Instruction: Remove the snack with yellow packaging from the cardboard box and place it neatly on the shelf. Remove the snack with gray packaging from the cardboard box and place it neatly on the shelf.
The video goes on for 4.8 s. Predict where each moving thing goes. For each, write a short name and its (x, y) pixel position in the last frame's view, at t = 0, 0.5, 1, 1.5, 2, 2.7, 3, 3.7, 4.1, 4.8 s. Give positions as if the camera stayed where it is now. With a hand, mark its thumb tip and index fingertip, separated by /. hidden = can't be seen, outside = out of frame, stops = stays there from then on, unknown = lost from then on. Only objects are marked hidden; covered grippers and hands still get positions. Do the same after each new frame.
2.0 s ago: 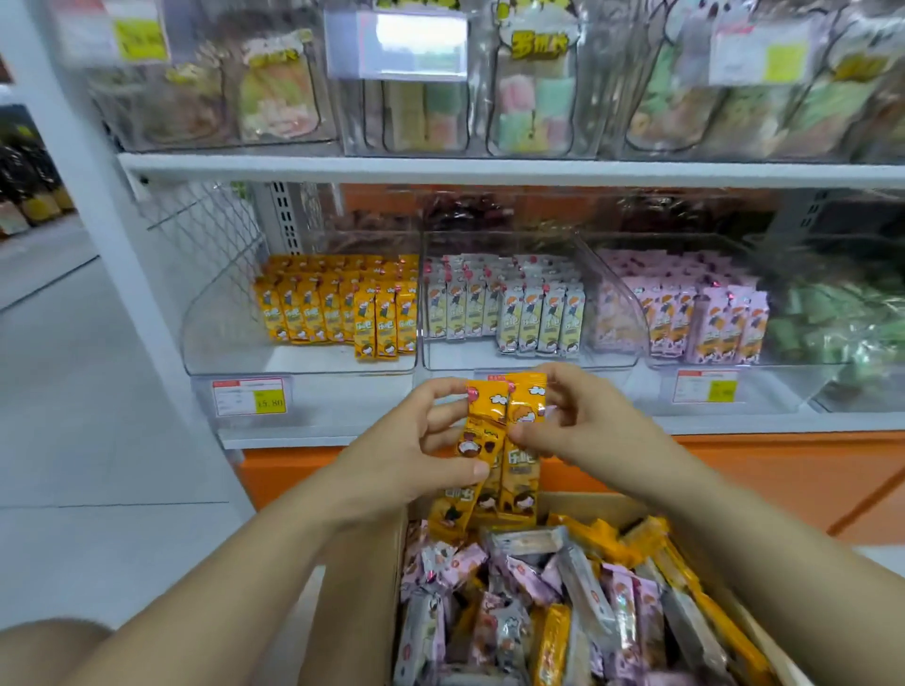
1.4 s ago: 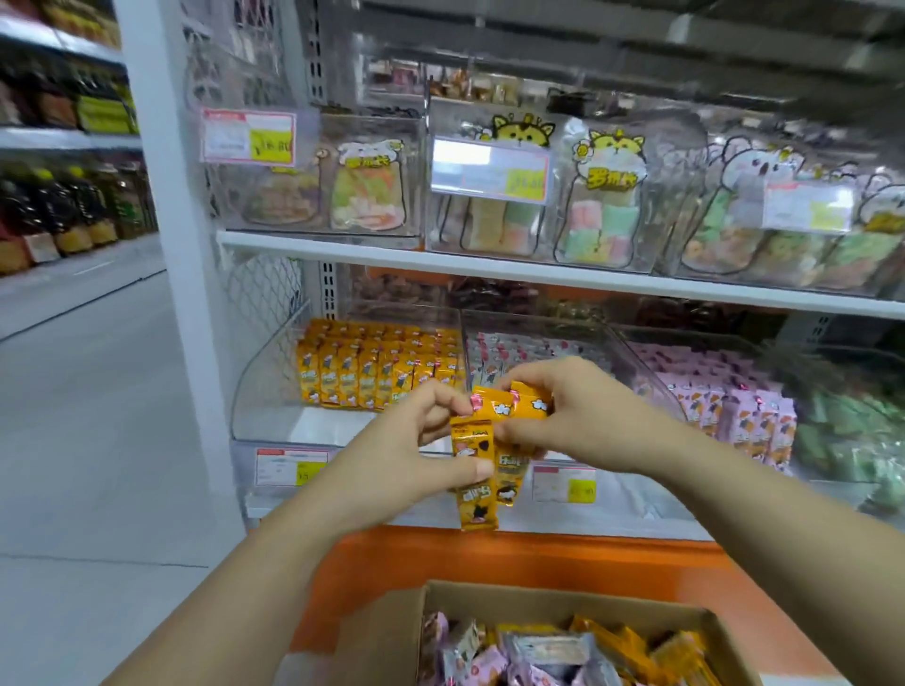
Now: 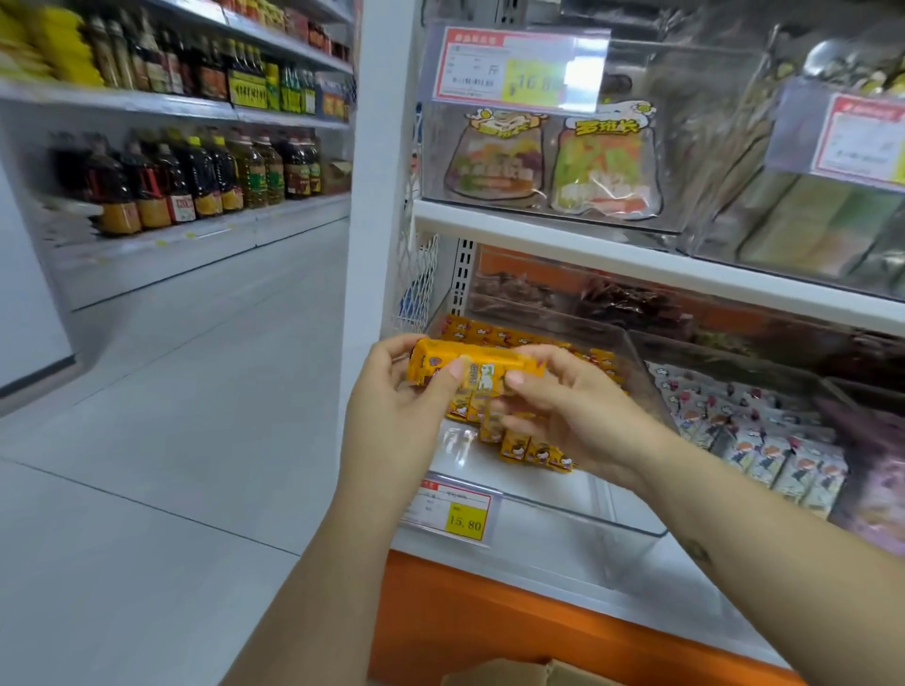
bunch of yellow snack packets: (474, 368) (478, 384) (478, 396) (486, 400) stops
left hand: (462, 359)/(439, 335) (389, 371)/(373, 331) (400, 373)/(366, 335) (528, 529)/(550, 494) outside outside outside outside outside/(794, 664) outside
right hand: (507, 376)/(499, 358) (474, 373)/(486, 335) (476, 381)/(477, 334) (629, 541)/(617, 494) outside outside outside outside outside outside

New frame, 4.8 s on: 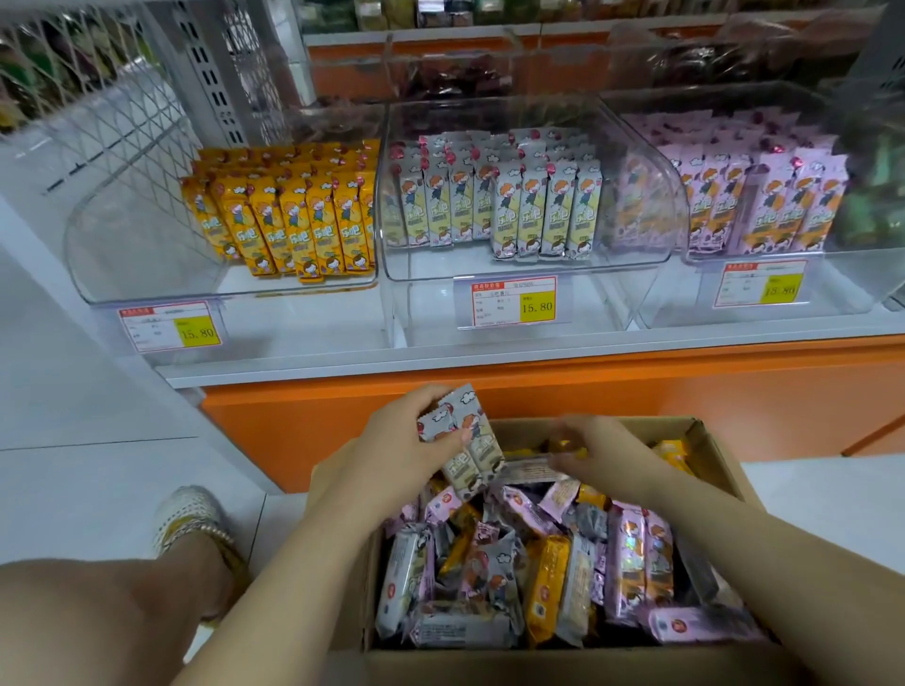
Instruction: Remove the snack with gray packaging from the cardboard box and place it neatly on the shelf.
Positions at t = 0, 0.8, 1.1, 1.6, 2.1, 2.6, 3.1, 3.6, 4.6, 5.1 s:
gray snack packet: (450, 453) (430, 449) (441, 443) (448, 367) (486, 296) (444, 222) (425, 245) (430, 257) (440, 281) (440, 281)
gray snack packet: (478, 433) (458, 431) (475, 427) (506, 351) (570, 267) (484, 187) (462, 222) (467, 215) (474, 265) (474, 265)
gray snack packet: (527, 471) (529, 441) (583, 388) (698, 215) (642, 249) (520, 177) (486, 216) stops
left hand: (479, 431)/(474, 392) (452, 431)/(444, 393) (458, 424)/(454, 384) (459, 316)/(463, 235) (553, 223)/(563, 154) (495, 143)/(480, 109) (474, 189)/(457, 156) (478, 196)/(440, 145) (462, 239)/(474, 187) (439, 160)/(459, 135)
right hand: (545, 456)/(536, 425) (554, 448)/(525, 426) (597, 400)/(608, 394) (707, 207)/(765, 110) (588, 221)/(631, 147) (657, 160)/(669, 120) (633, 195)/(648, 165) (621, 203)/(643, 167) (628, 212)/(633, 187) (492, 252)/(478, 234)

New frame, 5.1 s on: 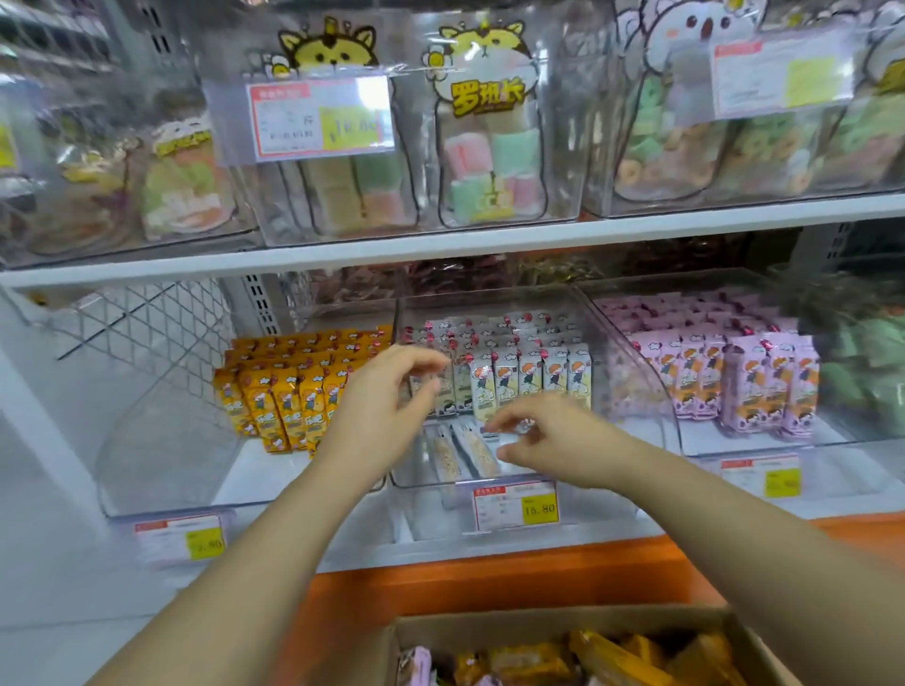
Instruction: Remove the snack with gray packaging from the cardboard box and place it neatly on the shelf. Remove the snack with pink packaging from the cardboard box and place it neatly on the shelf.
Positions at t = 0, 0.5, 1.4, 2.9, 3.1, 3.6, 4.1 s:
gray snack packet: (445, 455) (445, 455) (445, 455) (434, 407) stops
gray snack packet: (477, 450) (469, 465) (457, 395) (457, 403) stops
left hand: (441, 378)/(457, 359) (406, 379)/(421, 365) (407, 381)/(415, 364) (406, 378)/(413, 362) (401, 393)/(416, 378) (436, 676)/(456, 658) outside
right hand: (492, 449)/(478, 429) (477, 476)/(421, 467) (446, 350)/(439, 346) (429, 359)/(428, 342) (446, 384)/(442, 369) outside/(587, 668) outside

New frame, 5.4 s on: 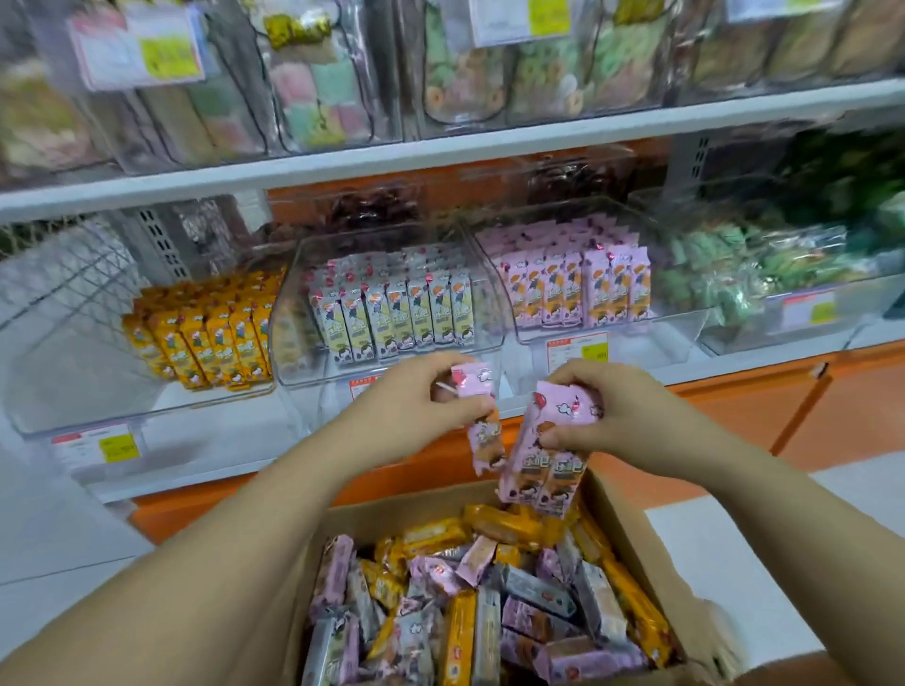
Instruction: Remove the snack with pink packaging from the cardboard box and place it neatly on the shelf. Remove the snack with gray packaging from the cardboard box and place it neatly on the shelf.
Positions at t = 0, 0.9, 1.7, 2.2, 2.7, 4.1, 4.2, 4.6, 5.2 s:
pink snack packet: (481, 417) (551, 258) (543, 283) (545, 293) stops
pair of pink snack packets: (549, 448) (597, 253) (575, 287) (576, 286) (575, 292) stops
gray snack packet: (601, 601) hidden hidden hidden hidden hidden hidden (581, 586) (541, 563)
left hand: (495, 399)/(491, 382) (561, 243)/(553, 224) (552, 274)/(543, 252) (549, 276)/(551, 248) (533, 263)/(542, 251) (392, 503)/(406, 493) (375, 540)/(388, 532) (397, 601)/(403, 584) (422, 543)/(427, 547)
right hand: (533, 440)/(542, 404) (569, 245)/(577, 222) (567, 267)/(555, 232) (565, 271)/(563, 228) (568, 278)/(551, 245) (531, 561)/(520, 525) (558, 608)/(552, 562) (581, 621)/(565, 575) (530, 549)/(525, 503)

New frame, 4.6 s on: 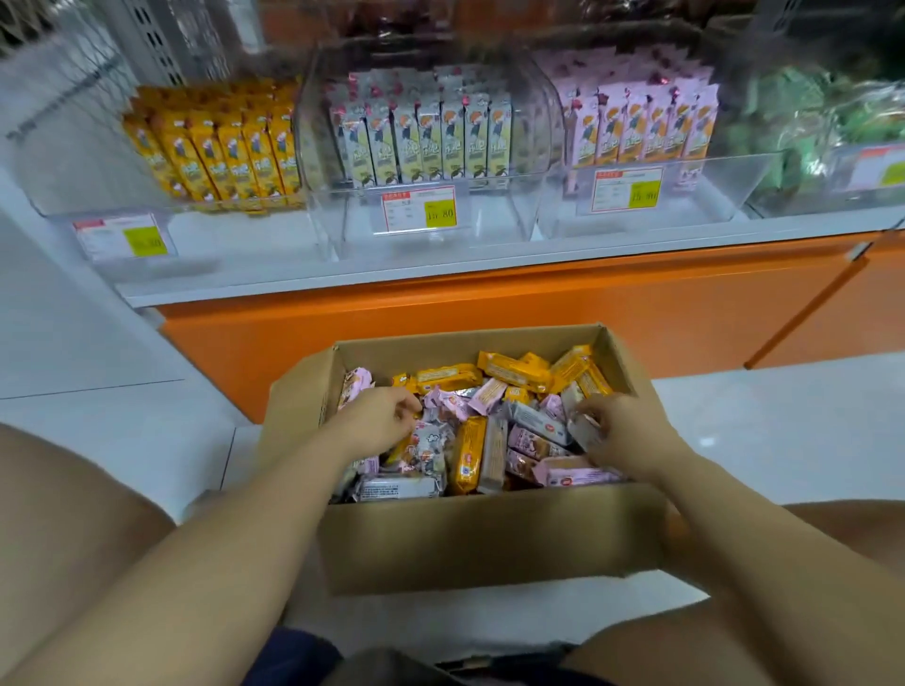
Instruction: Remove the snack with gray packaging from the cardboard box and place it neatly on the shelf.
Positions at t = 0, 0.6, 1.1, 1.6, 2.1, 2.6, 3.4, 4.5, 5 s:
gray snack packet: (428, 446) (444, 420) (528, 368) (519, 286) (491, 171) (366, 104) (332, 141) (342, 143) (362, 155)
gray snack packet: (581, 420) (556, 384) (577, 361) (557, 292) (529, 194) (409, 113) (361, 145) (384, 166) (360, 153)
left hand: (413, 417)/(418, 408) (443, 365)/(447, 369) (539, 301)/(544, 306) (544, 207)/(543, 214) (399, 119)/(417, 109) (312, 130)/(319, 96) (345, 124)/(340, 91) (341, 113)/(335, 81) (337, 79)/(334, 47)
right hand: (579, 443)/(568, 410) (549, 368)/(548, 332) (571, 331)/(574, 291) (526, 256)/(533, 222) (517, 160)/(525, 121) (384, 94)/(383, 60) (325, 119)/(323, 91) (379, 133)/(354, 103) (347, 132)/(325, 92)

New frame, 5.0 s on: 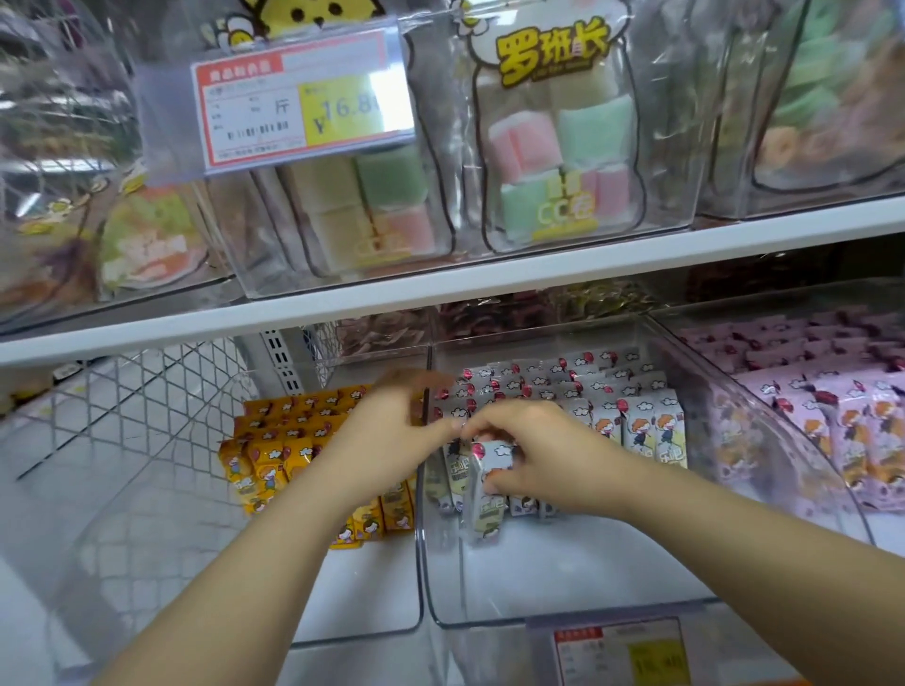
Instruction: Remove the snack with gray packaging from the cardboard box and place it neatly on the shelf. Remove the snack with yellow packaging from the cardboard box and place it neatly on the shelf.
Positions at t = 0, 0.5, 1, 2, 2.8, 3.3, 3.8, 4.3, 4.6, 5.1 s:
gray snack packet: (488, 489) (482, 498) (468, 497) (469, 492) (469, 492) (469, 492) (469, 492) hidden hidden hidden
yellow snack packet: outside outside outside outside outside outside outside outside (76, 608) (57, 537)
yellow snack packet: hidden hidden hidden outside outside outside outside outside (126, 606) (195, 496)
left hand: (465, 416)/(460, 374) (431, 430)/(443, 408) (421, 460)/(428, 426) outside outside outside outside outside/(262, 608) (119, 558)/(27, 470) (82, 524)/(50, 464)
right hand: (475, 476)/(447, 424) (468, 488)/(444, 426) (461, 499)/(435, 408) outside outside outside outside outside/(308, 666) (143, 560)/(101, 485) (191, 494)/(183, 455)

